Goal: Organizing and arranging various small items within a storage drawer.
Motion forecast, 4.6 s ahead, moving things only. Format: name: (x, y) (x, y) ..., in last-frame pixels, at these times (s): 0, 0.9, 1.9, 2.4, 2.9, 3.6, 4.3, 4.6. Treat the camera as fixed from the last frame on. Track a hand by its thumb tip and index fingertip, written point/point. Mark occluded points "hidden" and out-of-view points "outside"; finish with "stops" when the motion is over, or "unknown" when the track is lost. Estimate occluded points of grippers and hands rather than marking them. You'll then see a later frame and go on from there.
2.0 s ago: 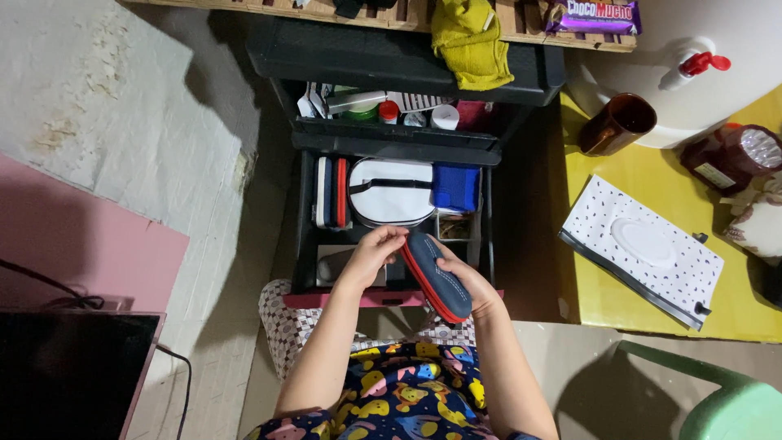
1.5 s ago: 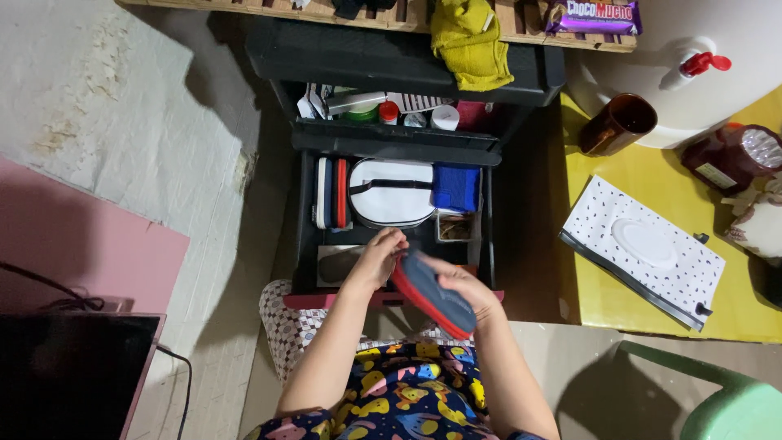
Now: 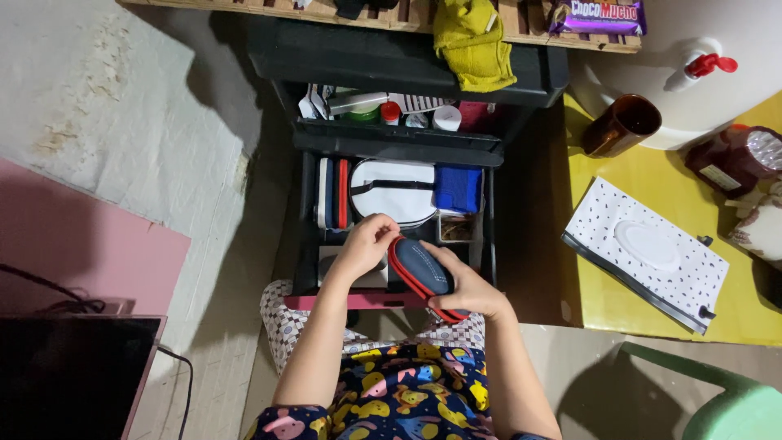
navy glasses case with red zipper: (426, 277) (439, 244) (439, 242) (439, 242) (429, 242) (425, 244) (434, 261) (432, 278)
brown-tinted sunglasses: hidden (421, 235) (384, 249) (398, 250) (416, 234) (408, 249) hidden hidden
left hand: (395, 232)/(394, 229) (423, 248)/(414, 247) (369, 243)/(383, 246) (385, 247)/(391, 250) (419, 245)/(412, 242) (397, 239)/(394, 222) (401, 242)/(406, 238) (399, 225)/(418, 235)
right hand: (431, 304)/(422, 241) (468, 250)/(456, 229) (462, 253)/(459, 230) (459, 252)/(453, 228) (441, 257)/(445, 230) (454, 249)/(444, 225) (444, 255)/(430, 252) (441, 267)/(419, 261)

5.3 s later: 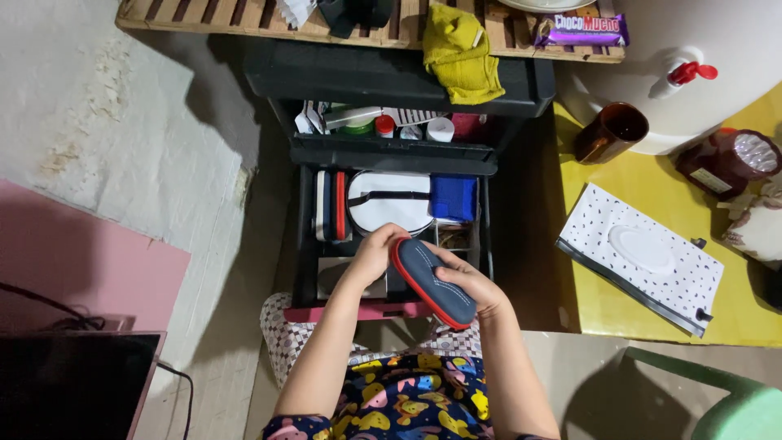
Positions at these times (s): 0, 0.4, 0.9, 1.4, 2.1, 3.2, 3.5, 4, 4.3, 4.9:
navy glasses case with red zipper: (434, 282) (443, 253) (455, 236) (433, 287) (437, 264) (419, 255) (386, 254) (355, 290) (348, 289) (348, 289)
left hand: (404, 236)/(408, 239) (410, 234)/(408, 235) (402, 239)/(405, 238) (404, 230)/(406, 231) (391, 242)/(384, 237) (379, 255)/(375, 242) (387, 266)/(386, 235) (346, 296)/(354, 281) (381, 263)/(374, 263) (498, 242)/(502, 228)
right hand: (436, 271)/(421, 246) (445, 238)/(444, 220) (478, 228)/(484, 212) (431, 287)/(413, 259) (446, 253)/(445, 238) (433, 254)/(440, 241) (407, 262)/(413, 244) (441, 258)/(438, 250) (443, 255)/(438, 261) (541, 253)/(566, 233)

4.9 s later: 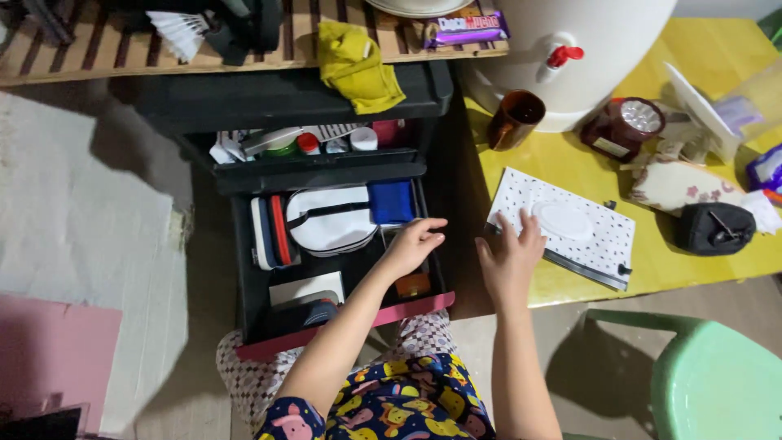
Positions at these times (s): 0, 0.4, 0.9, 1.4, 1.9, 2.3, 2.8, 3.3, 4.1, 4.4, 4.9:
white speckled wipes pouch: (562, 227) (554, 229) (466, 234) (377, 227) (373, 232) (380, 232) (379, 240) (356, 240) (354, 251) (363, 255) (362, 258)
left hand: (440, 236)/(442, 221) (448, 249)/(451, 237) (447, 271)/(445, 241) (367, 240)/(368, 231) (353, 239)/(356, 230) (335, 240)/(339, 234) (348, 245)/(353, 241) (355, 249)/(349, 247) (372, 262)/(358, 246) (359, 259)/(357, 252) (320, 250)/(317, 243)
right hand: (479, 240)/(497, 217) (492, 227)/(493, 212) (403, 234)/(404, 211) (410, 233)/(417, 215) (402, 238)/(404, 239) (406, 239)/(406, 238) (402, 239)/(396, 235) (385, 242)/(389, 228) (380, 249)/(377, 254) (383, 247)/(382, 252) (414, 234)/(414, 240)

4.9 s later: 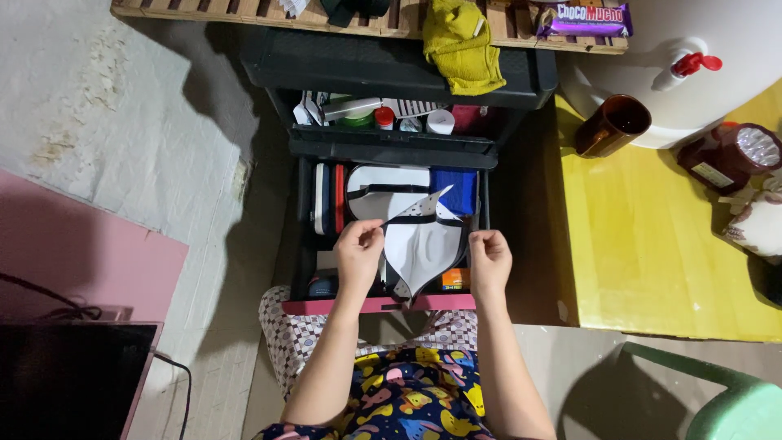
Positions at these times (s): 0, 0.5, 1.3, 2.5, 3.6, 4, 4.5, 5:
left hand: (380, 230)/(379, 223) (389, 231)/(386, 224) (429, 252)/(425, 233) (429, 253)/(425, 247) (408, 247)/(403, 242) (402, 244)/(395, 241) (391, 238)/(386, 233) (381, 234)/(376, 230)
right hand: (474, 233)/(472, 238) (466, 233)/(464, 236) (451, 240)/(452, 241) (447, 249)/(451, 249) (457, 243)/(459, 244) (460, 240)/(463, 241) (476, 233)/(479, 236) (482, 231)/(487, 233)

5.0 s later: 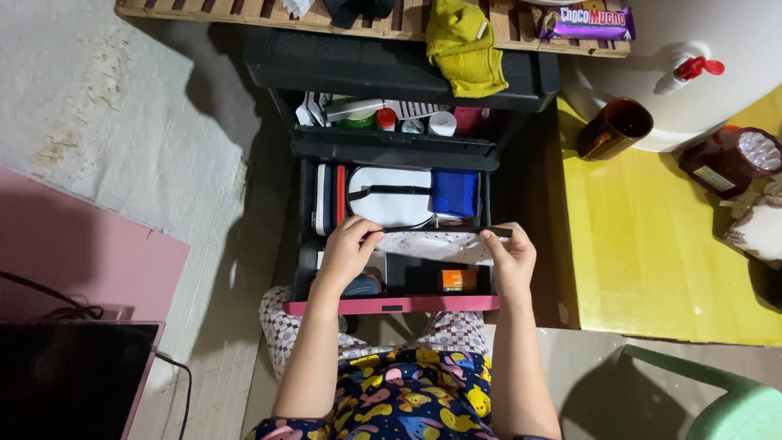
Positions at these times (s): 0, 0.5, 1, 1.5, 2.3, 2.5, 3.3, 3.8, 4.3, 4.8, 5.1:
white speckled wipes pouch: (433, 243) (440, 237) (436, 236) (434, 245) (426, 252) (432, 237) (426, 236) (433, 245) (437, 254) (432, 242) (413, 237)
left hand: (382, 234)/(377, 231) (378, 232)/(373, 229) (388, 241)/(383, 235) (391, 240)/(388, 240) (412, 239)/(410, 233) (398, 227)/(395, 224) (391, 227)/(388, 230) (393, 234)/(390, 239) (400, 243)/(411, 222) (407, 253)/(391, 201) (375, 235)/(380, 227)
right hand: (483, 233)/(488, 235) (496, 231)/(501, 234) (483, 235)/(488, 238) (481, 235)/(486, 238) (480, 231)/(472, 234) (483, 228)/(502, 207) (442, 249)/(438, 241) (457, 239)/(451, 236) (460, 238)/(488, 221) (460, 239)/(469, 215) (479, 235)/(488, 220)

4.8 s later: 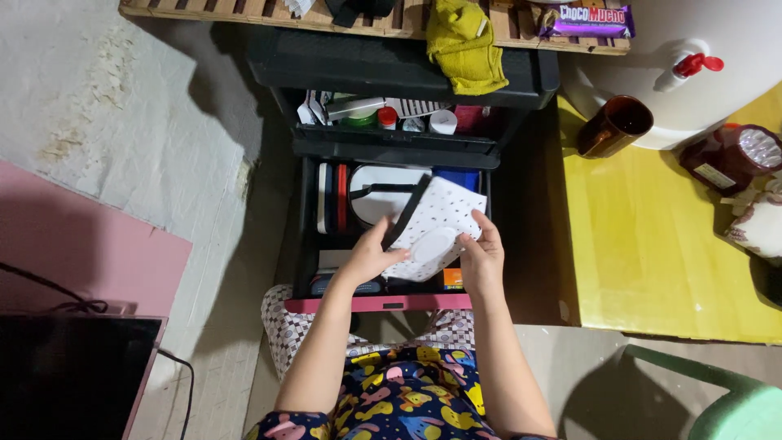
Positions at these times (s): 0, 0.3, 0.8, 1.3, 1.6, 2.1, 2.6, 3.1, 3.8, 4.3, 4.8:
white speckled wipes pouch: (431, 230) (413, 228) (381, 240) (376, 241) (388, 227) stops
black drawer with pink front: (393, 237) (393, 237) (393, 237) (393, 237) (393, 237) (393, 237) (394, 231) (395, 231) (394, 216) (398, 212) (396, 208)
left hand: (408, 250)/(392, 198) (377, 233)/(381, 224) (358, 234)/(366, 233) (340, 233)/(341, 226) (386, 231)/(381, 230) (415, 306)/(416, 268) (404, 288)/(385, 293) (398, 269)/(385, 281) (397, 238)/(385, 248) (402, 228)/(389, 236) (482, 206)/(474, 212)
right hand: (461, 236)/(470, 213) (480, 232)/(489, 217) (465, 241)/(467, 236) (446, 250)/(444, 249) (441, 253)/(440, 247) (420, 293)/(423, 256) (421, 296)/(422, 291) (423, 290)/(425, 286) (422, 257)/(421, 255) (426, 249)/(425, 244) (495, 227)/(491, 220)

